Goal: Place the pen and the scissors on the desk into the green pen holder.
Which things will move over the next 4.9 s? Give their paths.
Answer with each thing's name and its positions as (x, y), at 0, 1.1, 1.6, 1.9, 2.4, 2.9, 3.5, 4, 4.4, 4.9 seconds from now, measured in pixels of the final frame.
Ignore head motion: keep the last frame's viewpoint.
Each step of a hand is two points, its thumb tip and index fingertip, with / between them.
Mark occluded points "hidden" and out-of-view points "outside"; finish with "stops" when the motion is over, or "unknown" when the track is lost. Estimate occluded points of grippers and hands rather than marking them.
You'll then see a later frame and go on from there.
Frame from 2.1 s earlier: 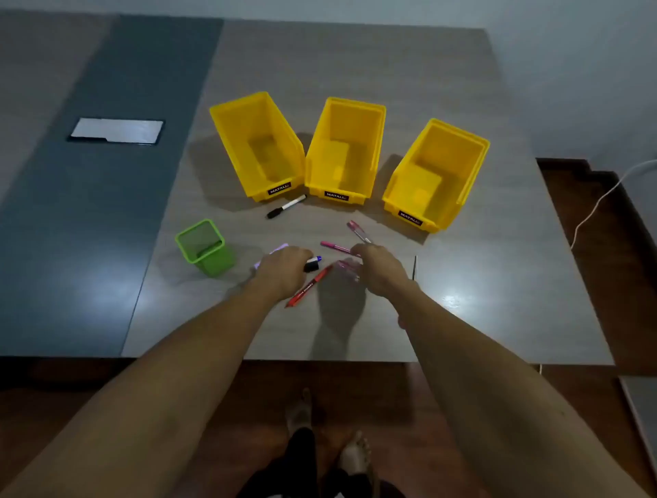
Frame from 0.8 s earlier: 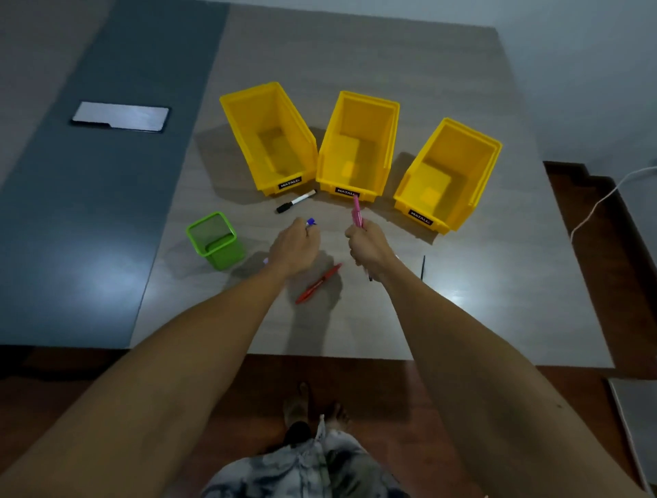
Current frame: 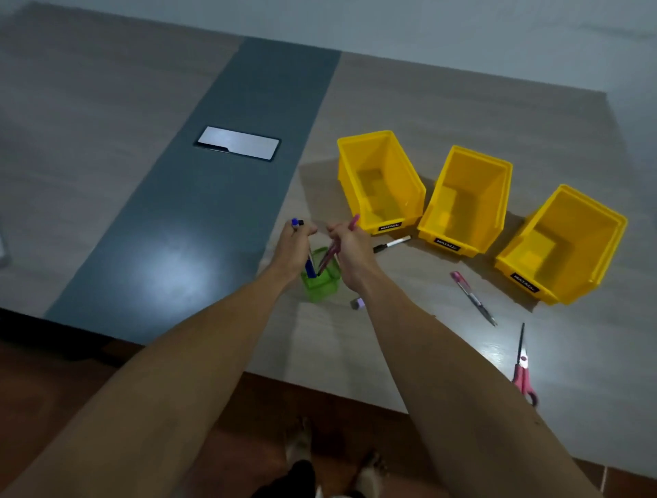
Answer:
bunch of pink pens: (337, 244) (333, 275) stops
light purple highlighter: (358, 303) (384, 285) (402, 246) (400, 246) (357, 205) (295, 238) (292, 234) (314, 275) stops
black and white marker: (391, 243) (391, 243) (405, 237) (404, 241) (368, 215) (311, 244) (320, 264) stops
red pen: hidden (416, 326) (454, 281) (438, 288) (417, 240) (348, 236) (330, 229) (328, 253) stops
clear pen with pink cap: (473, 298) (473, 298) (446, 288) (428, 282) (393, 269) (331, 254) hidden hidden hidden hidden
left hand: (315, 229)/(316, 233) (382, 287)/(379, 285) (391, 251)/(395, 239) (393, 253)/(391, 245) (371, 222)/(350, 221) (310, 249)/(292, 258) (302, 234)/(301, 229) (299, 226)/(303, 237) (407, 253)/(408, 251) (463, 325)/(461, 315)
right hand: (332, 235)/(327, 231) (422, 310)/(423, 321) (459, 296)/(464, 283) (433, 292)/(441, 294) (399, 242)/(404, 254) (330, 240)/(336, 246) (334, 210)/(335, 211) (349, 237)/(349, 253) (444, 289)/(432, 295) (520, 353)/(526, 344)

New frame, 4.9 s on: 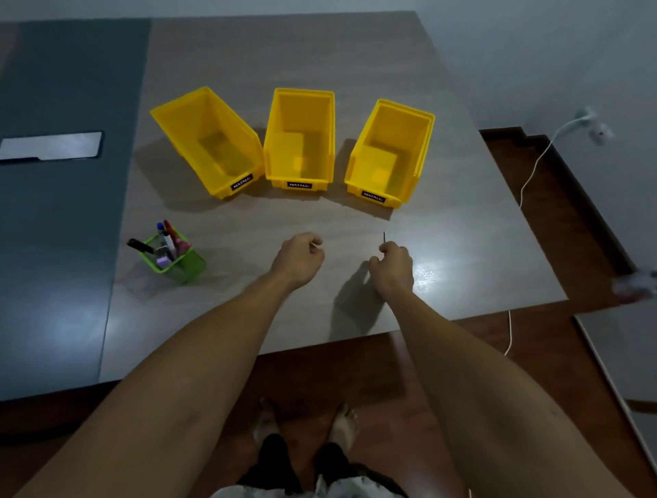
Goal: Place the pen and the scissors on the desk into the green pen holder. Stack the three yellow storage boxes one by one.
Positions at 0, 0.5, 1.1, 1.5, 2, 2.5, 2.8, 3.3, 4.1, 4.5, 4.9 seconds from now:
green pen holder: (174, 258) (174, 258) (174, 257) (177, 258) (188, 258) (188, 251) (189, 251) (194, 258) stops
yellow storage box: (209, 143) (209, 143) (209, 143) (209, 143) (209, 143) (209, 143) (209, 143) (209, 143) (197, 130) (214, 68) (289, 85)
pink-handled scissors: (384, 239) (362, 266) (186, 243) (183, 233) (176, 223) (176, 223) (176, 223) (176, 223) (176, 223) (176, 223) hidden
left hand: (319, 250)/(320, 242) (283, 263)/(281, 251) (173, 271)/(104, 232) (162, 271)/(143, 247) (162, 275)/(157, 236) (165, 263)/(163, 228) (167, 266)/(159, 225) (159, 168)/(165, 163) (162, 143)/(171, 144) (168, 53)/(181, 56) (251, 79)/(263, 82)
right hand: (377, 257)/(382, 248) (359, 281)/(368, 283) (182, 246)/(182, 249) (170, 232)/(176, 226) (147, 218)/(186, 213) (193, 255)/(174, 254) (196, 256)/(183, 251) (240, 168)/(234, 174) (238, 133)/(230, 131) (252, 66)/(257, 83) (326, 81)/(323, 94)

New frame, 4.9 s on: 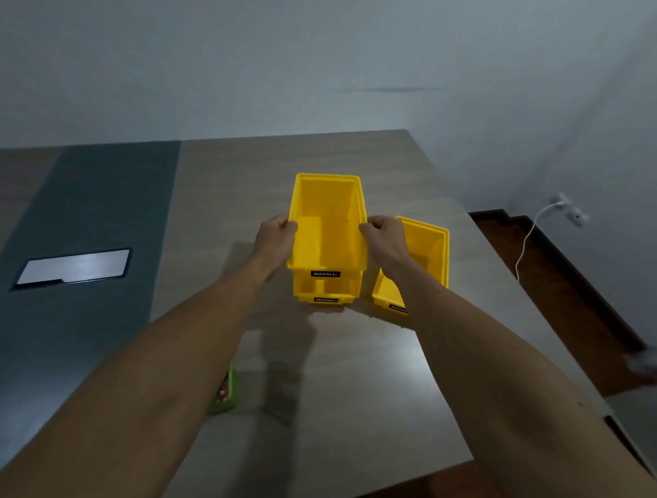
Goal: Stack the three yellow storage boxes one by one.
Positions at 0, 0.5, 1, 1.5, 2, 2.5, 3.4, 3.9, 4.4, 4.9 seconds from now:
yellow storage box: (327, 226) (336, 228) (334, 227) (320, 231) (320, 233) (320, 234) (320, 233) (330, 250) stops
yellow storage box: (420, 259) (420, 259) (420, 259) (420, 259) (420, 259) (420, 259) (420, 259) (420, 259) (407, 267) (417, 226)
left hand: (294, 223)/(305, 225) (303, 226)/(311, 221) (306, 228)/(315, 238) (293, 236)/(299, 256) (288, 240)/(301, 259) (296, 238)/(297, 257) (271, 227)/(290, 240) (366, 208)/(352, 195) (389, 258)/(385, 254) (398, 229)/(403, 237)
right hand: (363, 225)/(359, 232) (372, 228)/(365, 232) (367, 230)/(358, 237) (351, 230)/(349, 244) (353, 227)/(350, 247) (354, 223)/(349, 244) (358, 216)/(354, 240) (408, 234)/(404, 250) (443, 270)/(448, 265) (469, 223)/(459, 227)

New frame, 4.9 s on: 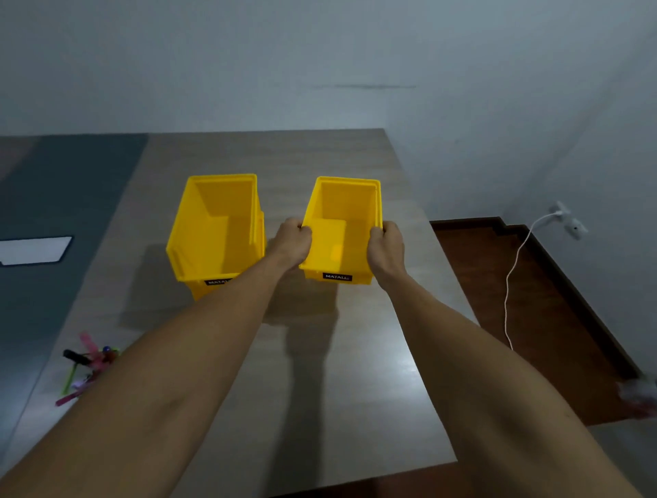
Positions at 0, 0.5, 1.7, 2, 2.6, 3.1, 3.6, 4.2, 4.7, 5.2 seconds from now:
yellow storage box: (342, 229) (250, 167) (189, 196) (193, 194) (194, 193) (198, 193) stops
left hand: (306, 231)/(311, 239) (206, 152)/(205, 165) (141, 192)/(140, 205) (141, 188)/(145, 201) (143, 188)/(140, 203) (142, 191)/(181, 211) (148, 192)/(178, 206) (140, 188)/(171, 212) (88, 188)/(143, 217) (85, 250)/(93, 250)
right hand: (379, 227)/(372, 231) (305, 155)/(293, 168) (235, 186)/(235, 194) (236, 184)/(236, 196) (239, 185)/(234, 193) (236, 186)/(244, 203) (230, 181)/(249, 200) (230, 177)/(251, 202) (240, 175)/(226, 192) (196, 229)/(248, 237)

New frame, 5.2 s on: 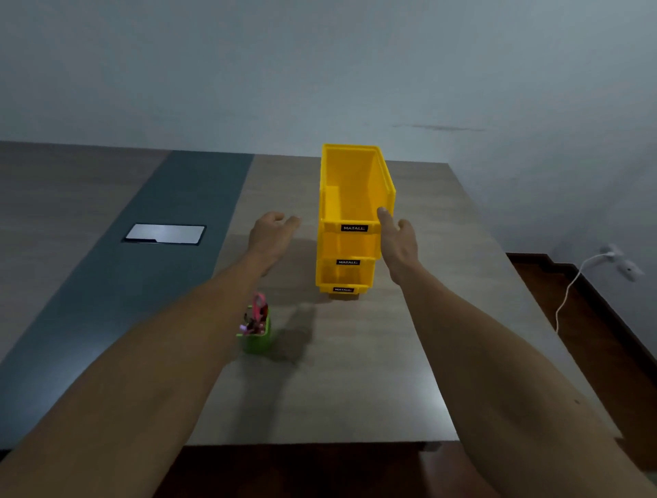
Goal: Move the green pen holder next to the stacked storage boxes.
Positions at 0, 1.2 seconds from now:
green pen holder: (257, 335) (284, 299)
left hand: (298, 216)/(288, 220) (271, 301)/(275, 284)
right hand: (382, 207)/(398, 221) (289, 303)/(289, 292)

